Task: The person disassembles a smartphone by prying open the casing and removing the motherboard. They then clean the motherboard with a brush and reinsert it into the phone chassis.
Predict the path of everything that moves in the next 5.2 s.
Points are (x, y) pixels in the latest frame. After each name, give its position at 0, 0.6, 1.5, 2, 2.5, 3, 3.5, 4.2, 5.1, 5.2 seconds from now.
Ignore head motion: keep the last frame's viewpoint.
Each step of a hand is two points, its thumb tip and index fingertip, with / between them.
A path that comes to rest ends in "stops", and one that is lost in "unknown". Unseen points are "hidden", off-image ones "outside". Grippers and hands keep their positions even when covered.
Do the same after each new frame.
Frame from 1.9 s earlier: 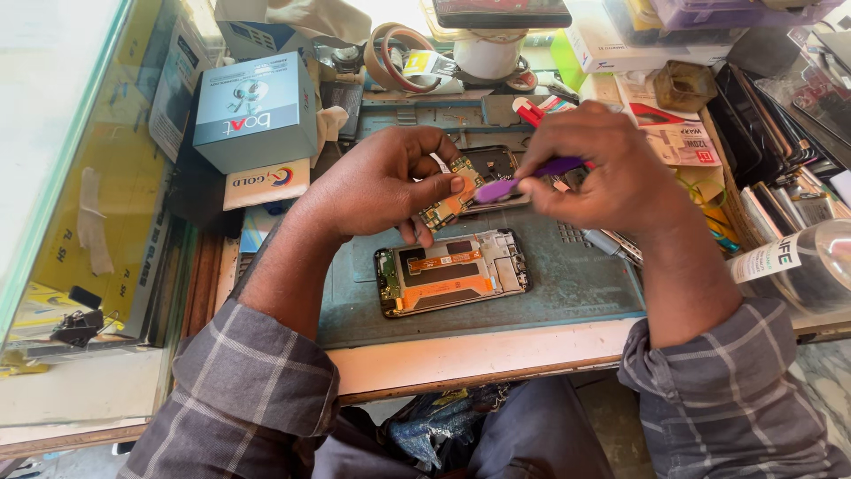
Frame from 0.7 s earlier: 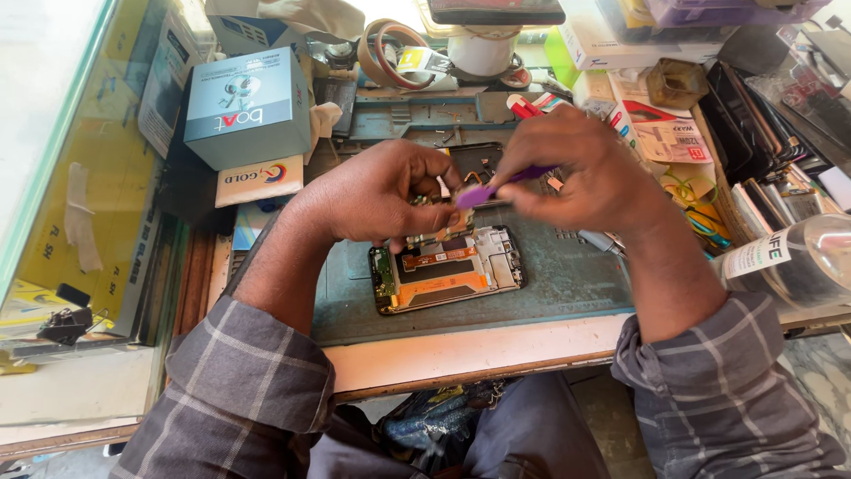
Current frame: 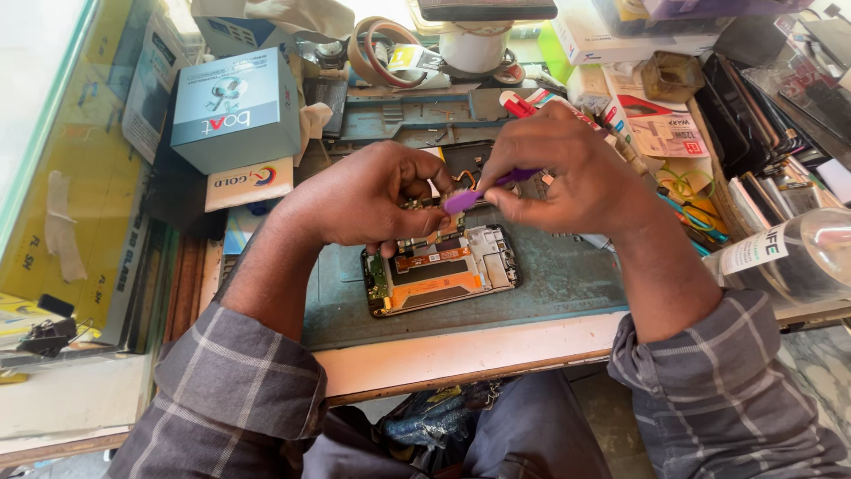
phone motherboard with copper shield: (433, 221) (450, 203) (450, 134) (456, 179) (456, 193) (455, 188) (456, 186) (438, 179) (446, 161) (456, 155)
purple toothbrush: (520, 176) (534, 162) (565, 117) (541, 140) (530, 152) (544, 144) (546, 139) (553, 141) (569, 119) (579, 105)
left hand: (442, 226)/(449, 202) (462, 201)/(462, 159) (443, 128)/(438, 122) (451, 170)/(447, 155) (454, 194)/(442, 181) (451, 191)/(440, 180) (445, 193)/(425, 188) (438, 176)/(437, 174) (444, 155)/(433, 154) (448, 159)/(434, 140)
right hand: (501, 189)/(503, 182) (479, 198)/(480, 185) (556, 108)/(546, 92) (489, 149)/(515, 138) (487, 167)/(507, 154) (494, 160)/(518, 146) (496, 155)/(519, 143) (499, 155)/(525, 144) (533, 111)/(554, 111) (547, 95)/(562, 99)

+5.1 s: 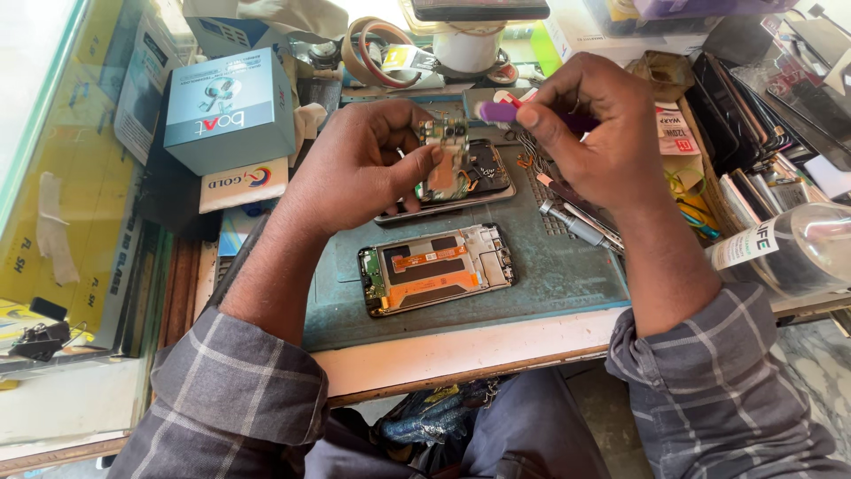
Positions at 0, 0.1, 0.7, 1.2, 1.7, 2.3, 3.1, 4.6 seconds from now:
phone motherboard with copper shield: (443, 160) (453, 154) (450, 139) (465, 149) (475, 158) (457, 145) (455, 146) (448, 179)
purple toothbrush: (565, 118) (575, 104) (561, 123) (565, 124) (571, 119) (572, 129) (567, 137) (562, 132)
left hand: (441, 153)/(430, 152) (445, 157)/(431, 138) (441, 160)/(428, 158) (448, 164)/(429, 171) (453, 177)/(439, 176) (445, 167)/(428, 173) (446, 168)/(429, 173) (451, 182)/(456, 147)
right hand: (530, 110)/(550, 110) (544, 93)/(559, 98) (520, 119)/(537, 118) (513, 125)/(534, 125) (510, 122)/(532, 121) (520, 128)/(542, 131) (514, 150)/(539, 146) (502, 139)/(521, 130)

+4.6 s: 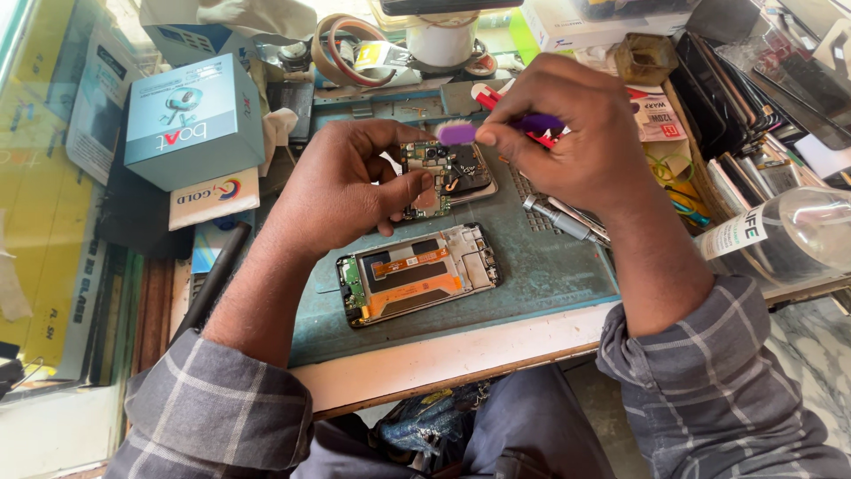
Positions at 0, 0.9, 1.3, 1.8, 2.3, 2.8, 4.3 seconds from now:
phone motherboard with copper shield: (424, 180) (420, 180) (425, 184) (427, 188) (428, 190) (397, 141) (403, 137)
purple toothbrush: (535, 125) (534, 120) (524, 131) (533, 121) (513, 134) (519, 138) (507, 144)
left hand: (426, 183)/(431, 146) (425, 183)/(430, 146) (427, 188)/(433, 156) (428, 194)/(436, 159) (428, 192)/(433, 163) (398, 138)/(392, 132) (418, 147)/(410, 100)
right hand: (474, 136)/(493, 125) (478, 131)/(498, 125) (472, 140)/(489, 129) (464, 141)/(483, 130) (461, 139)/(483, 133) (466, 160)/(481, 144) (457, 153)/(475, 141)

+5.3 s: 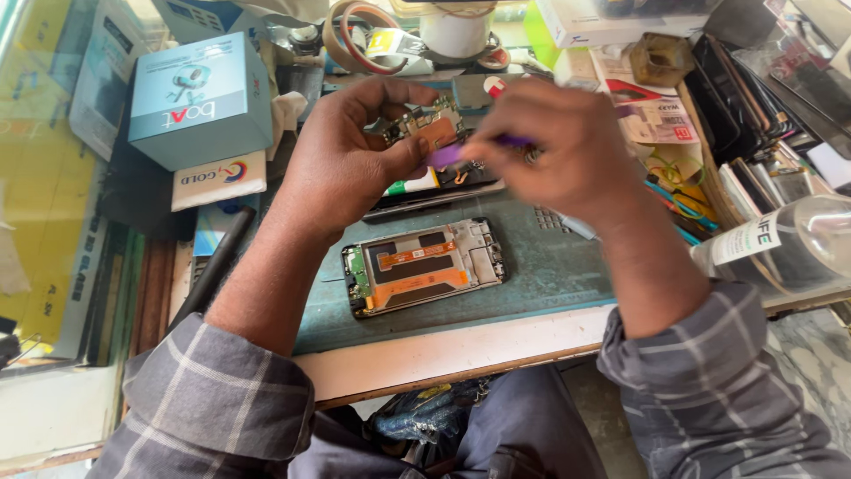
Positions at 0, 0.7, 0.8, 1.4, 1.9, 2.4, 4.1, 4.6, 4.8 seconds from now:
phone motherboard with copper shield: (425, 129) (423, 129) (424, 130) (421, 129) (421, 132) (419, 133) (564, 148) (458, 157) (456, 160)
purple toothbrush: (516, 141) (534, 130) (528, 136) (541, 124) (487, 160) (502, 151) hidden (583, 140) (586, 172)
left hand: (429, 141)/(429, 98) (421, 143)/(424, 98) (420, 147)/(424, 101) (422, 145)/(423, 100) (418, 143)/(422, 100) (417, 146)/(421, 104) (578, 152)/(577, 100) (481, 167)/(463, 122) (475, 173)/(461, 126)
right hand: (464, 151)/(488, 139) (471, 147)/(493, 137) (469, 149)/(494, 140) (466, 144)/(493, 141) (459, 166)/(473, 151) (454, 165)/(473, 150) (701, 102)/(700, 94) (565, 132)/(565, 115) (560, 149)/(563, 131)

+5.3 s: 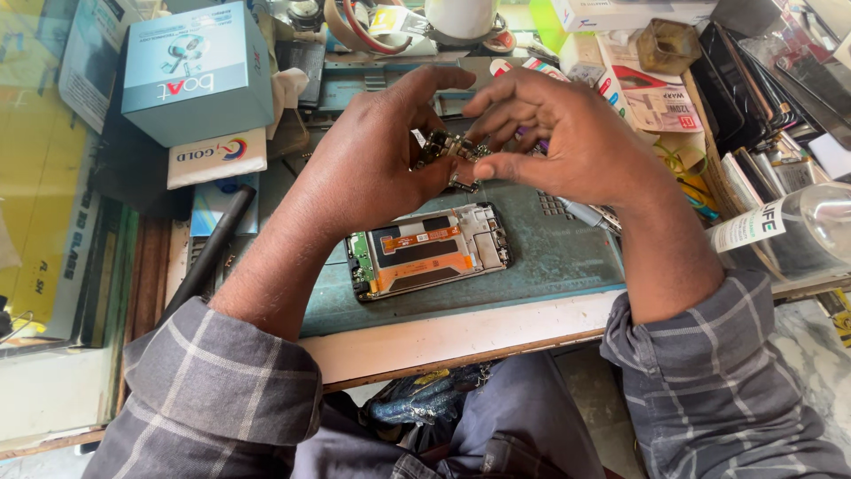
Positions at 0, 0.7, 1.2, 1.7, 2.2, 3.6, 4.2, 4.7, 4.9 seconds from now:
phone motherboard with copper shield: (452, 153) (504, 112) (522, 99) (518, 103) (498, 118) (486, 140) stops
phone chassis with orange flex cables: (427, 250) (427, 250) (434, 245) (441, 193) (428, 178) (429, 171) stops
left hand: (461, 170)/(467, 73) (460, 247)/(427, 167) (444, 287)/(424, 202) (441, 242)/(432, 155) (442, 224)/(414, 138) (445, 216)/(418, 124) (441, 215)/(412, 125) stops
right hand: (480, 170)/(475, 109) (512, 129)/(495, 67) (522, 120)/(503, 70) (523, 106)/(509, 66) (506, 120)/(495, 79) (496, 143)/(486, 105) (492, 143)/(483, 103) (482, 145)/(478, 99) (482, 144)/(479, 93)

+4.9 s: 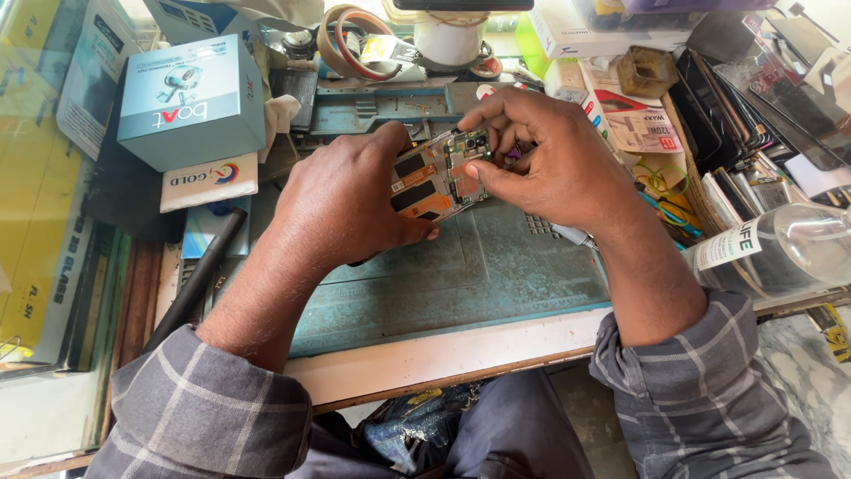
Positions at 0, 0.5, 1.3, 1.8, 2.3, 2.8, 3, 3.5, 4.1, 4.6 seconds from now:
phone motherboard with copper shield: (465, 166) (462, 168) (459, 172) (455, 173) (454, 175) (452, 168) (452, 165) (452, 151) (450, 131) (456, 144)
phone chassis with orange flex cables: (414, 193) (413, 195) (411, 202) (408, 202) (407, 204) (406, 198) (407, 197) (409, 188) (420, 171) (441, 187)
left hand: (424, 236)/(396, 157) (422, 233)/(396, 160) (427, 169)/(397, 166) (422, 157)/(391, 164) (419, 154)/(392, 164) (420, 169)/(392, 164) (411, 163)/(389, 159) (409, 153)/(387, 154) (456, 154)/(399, 162) (455, 148)/(421, 152)
right hand: (468, 172)/(464, 125) (463, 172)/(459, 130) (459, 176)/(455, 134) (456, 178)/(452, 135) (460, 182)/(452, 142) (457, 179)/(449, 127) (468, 165)/(458, 110) (479, 166)/(470, 126) (488, 153)/(469, 102) (483, 153)/(472, 116)

